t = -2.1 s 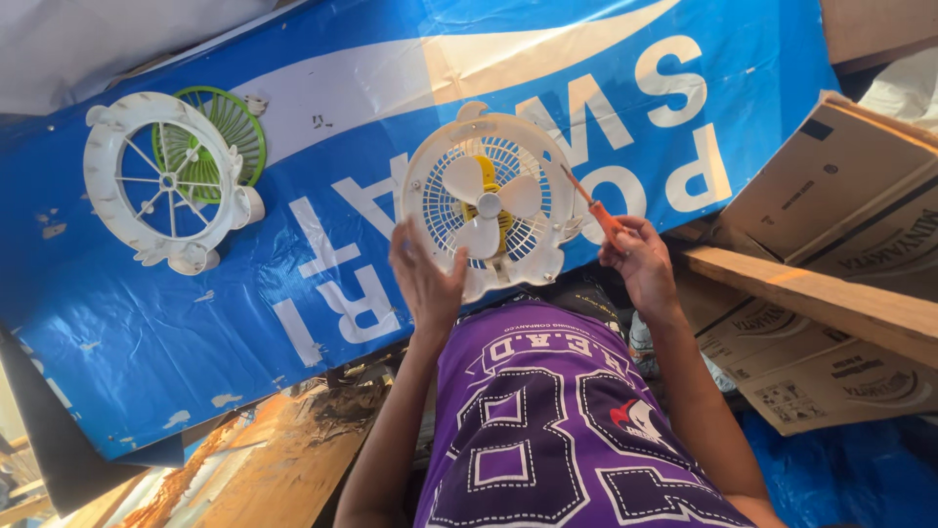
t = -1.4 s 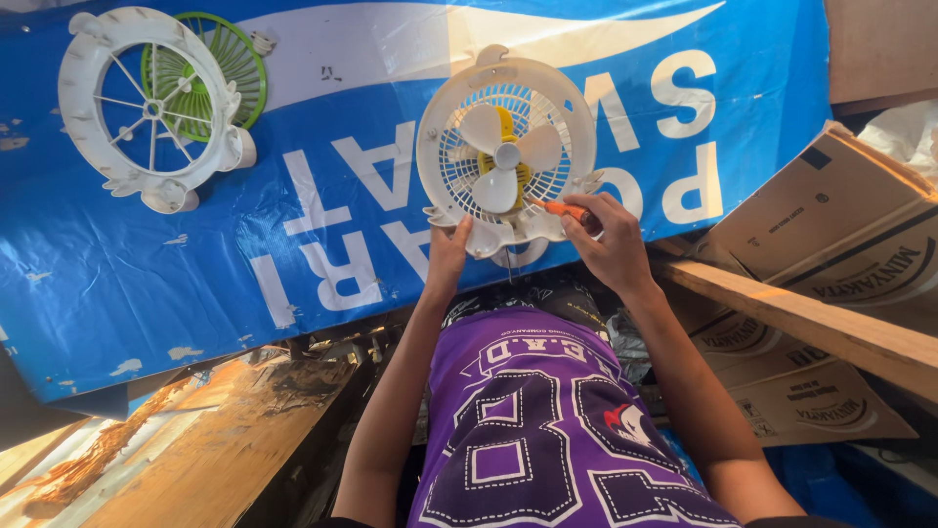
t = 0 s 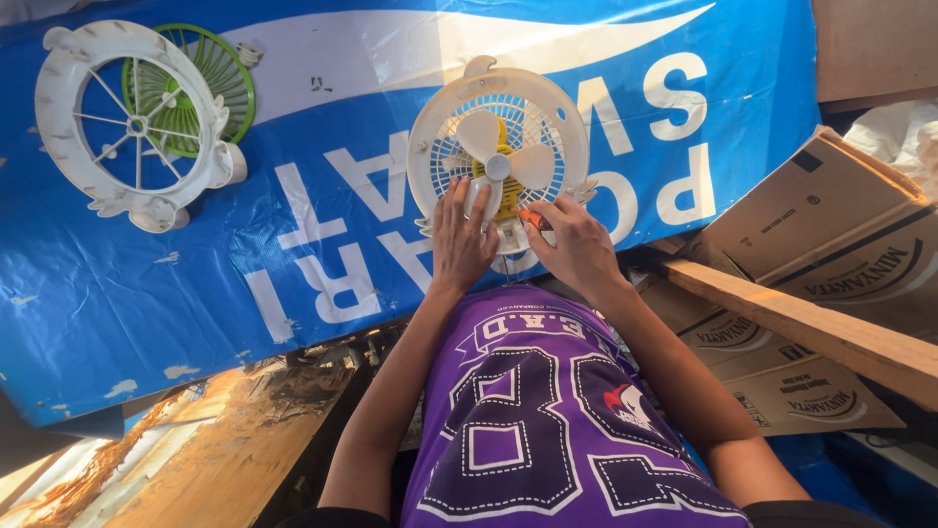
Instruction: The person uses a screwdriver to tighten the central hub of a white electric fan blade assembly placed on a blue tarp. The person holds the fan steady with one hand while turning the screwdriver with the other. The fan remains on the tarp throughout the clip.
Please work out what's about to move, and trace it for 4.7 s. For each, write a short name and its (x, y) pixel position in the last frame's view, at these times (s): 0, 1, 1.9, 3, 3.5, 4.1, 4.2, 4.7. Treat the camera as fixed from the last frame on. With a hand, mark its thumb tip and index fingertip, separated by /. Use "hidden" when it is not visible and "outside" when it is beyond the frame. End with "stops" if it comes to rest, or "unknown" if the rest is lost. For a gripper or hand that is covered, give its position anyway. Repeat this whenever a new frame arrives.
right hand: (528, 228)/(531, 208) (512, 211)/(527, 216) (513, 227)/(518, 216) (522, 223)/(523, 205) (514, 235)/(514, 218) (523, 234)/(520, 218) (524, 224)/(535, 223) (525, 223)/(537, 226)

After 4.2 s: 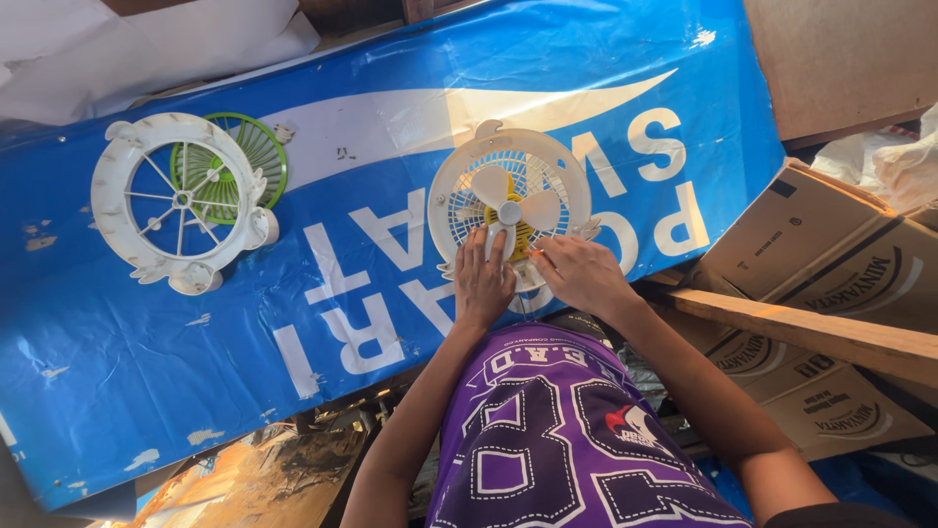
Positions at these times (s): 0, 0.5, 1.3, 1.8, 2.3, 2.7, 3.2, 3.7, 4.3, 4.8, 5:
right hand: (537, 261)/(546, 259) (538, 259)/(548, 262) (537, 264)/(543, 255) (537, 261)/(545, 256) (539, 256)/(548, 256) (538, 256)/(550, 257) (536, 257)/(543, 250) (538, 262)/(539, 244) (544, 256)/(549, 251) (542, 252)/(549, 254) (541, 261)/(542, 241)

